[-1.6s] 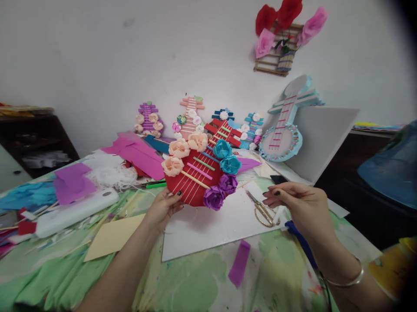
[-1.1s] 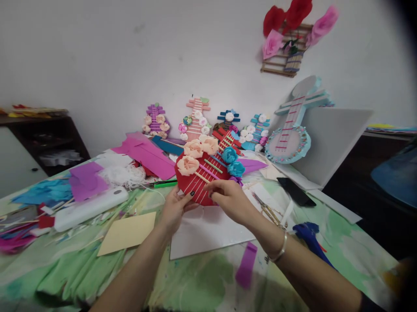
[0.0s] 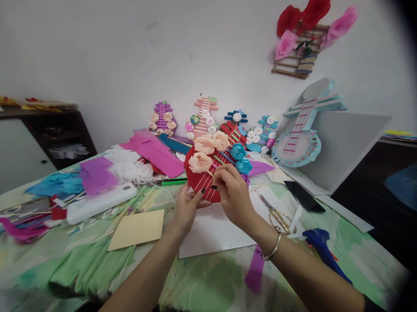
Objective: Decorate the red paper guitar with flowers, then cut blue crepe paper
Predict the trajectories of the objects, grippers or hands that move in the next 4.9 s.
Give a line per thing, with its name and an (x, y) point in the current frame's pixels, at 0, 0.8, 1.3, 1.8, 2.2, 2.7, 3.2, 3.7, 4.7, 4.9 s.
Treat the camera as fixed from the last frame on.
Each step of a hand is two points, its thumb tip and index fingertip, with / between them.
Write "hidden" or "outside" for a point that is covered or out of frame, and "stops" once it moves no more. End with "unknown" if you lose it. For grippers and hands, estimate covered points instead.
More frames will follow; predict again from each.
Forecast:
left hand: (209, 188)/(199, 176) (209, 189)/(200, 177) (209, 188)/(200, 177) (209, 189)/(199, 177) (209, 190)/(199, 178) (208, 190)/(198, 178) (207, 190)/(201, 180) (208, 191)/(203, 180) (205, 191)/(204, 187) (202, 193)/(202, 188)
right hand: (220, 182)/(216, 188) (204, 184)/(210, 175) (206, 180)/(210, 183) (216, 171)/(216, 165) (233, 159)/(231, 161) (218, 171)/(221, 171) (207, 176)/(202, 175) (219, 164)/(220, 168) (203, 188)/(203, 184) (204, 198)/(203, 197)

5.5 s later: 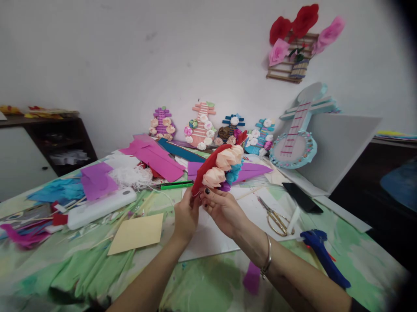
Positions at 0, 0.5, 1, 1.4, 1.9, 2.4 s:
red paper guitar with flowers: (217, 169) (216, 171) (217, 172) (219, 176) (217, 178) (220, 174)
right hand: (205, 192)/(205, 188) (212, 197)/(213, 197) (324, 176)/(321, 173) (231, 156)/(224, 160) (224, 160)/(227, 167) (236, 132)/(230, 143)

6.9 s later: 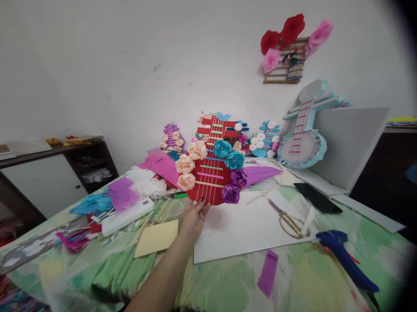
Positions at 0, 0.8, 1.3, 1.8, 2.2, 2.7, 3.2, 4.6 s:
red paper guitar with flowers: (211, 169) (212, 170) (219, 168) (246, 167) (239, 171) (236, 174) (235, 174) (234, 219)
left hand: (205, 200)/(196, 191) (207, 200)/(197, 191) (216, 202)/(207, 193) (227, 207)/(217, 191) (208, 183)/(209, 181) (220, 171)/(220, 169) (220, 170)/(221, 168) (212, 202)/(217, 203)

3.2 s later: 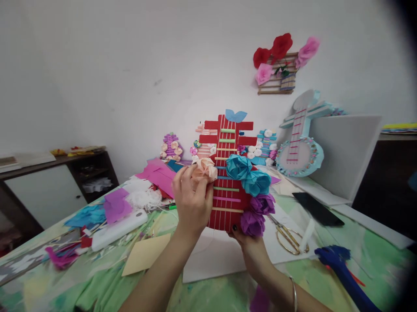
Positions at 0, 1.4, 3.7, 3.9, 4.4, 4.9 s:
red paper guitar with flowers: (227, 185) (227, 232) stops
blue hot glue gun: (339, 266) (339, 266) (415, 222) (296, 209) (231, 207) (228, 208)
left hand: (209, 182)/(209, 180) (206, 214)/(211, 215) (209, 210)/(208, 208) (207, 211)/(207, 207) stops
right hand: (231, 224)/(239, 218) (247, 257)/(252, 265) (383, 230)/(370, 230) (286, 212)/(279, 220) (231, 217)/(241, 230) (228, 218)/(238, 232)

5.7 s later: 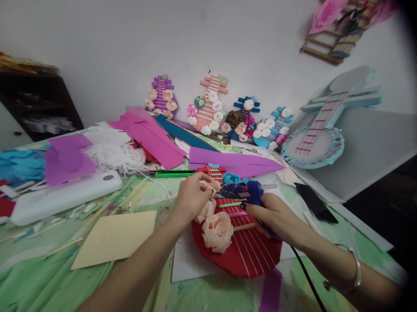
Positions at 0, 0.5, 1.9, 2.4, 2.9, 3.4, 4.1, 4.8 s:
blue hot glue gun: (249, 197) (248, 197) (247, 195) (249, 195) (248, 196) (249, 195) (249, 197) (258, 202)
right hand: (243, 208)/(263, 231) (242, 208)/(258, 228) (243, 209)/(255, 221) (246, 209)/(256, 222) (244, 209)/(257, 224) (245, 208)/(257, 223) (244, 211)/(260, 230) (255, 216)/(261, 220)

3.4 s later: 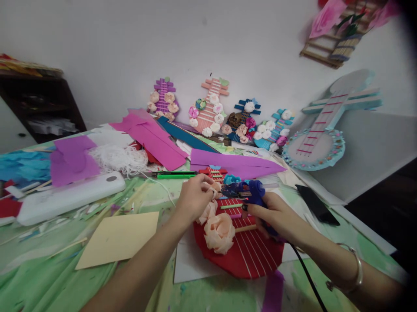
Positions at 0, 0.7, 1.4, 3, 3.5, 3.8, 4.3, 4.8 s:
blue hot glue gun: (251, 197) (250, 199) (259, 203) outside outside outside stops
right hand: (246, 210)/(258, 224) (246, 213)/(262, 231) (257, 217)/(262, 221) outside outside outside outside outside

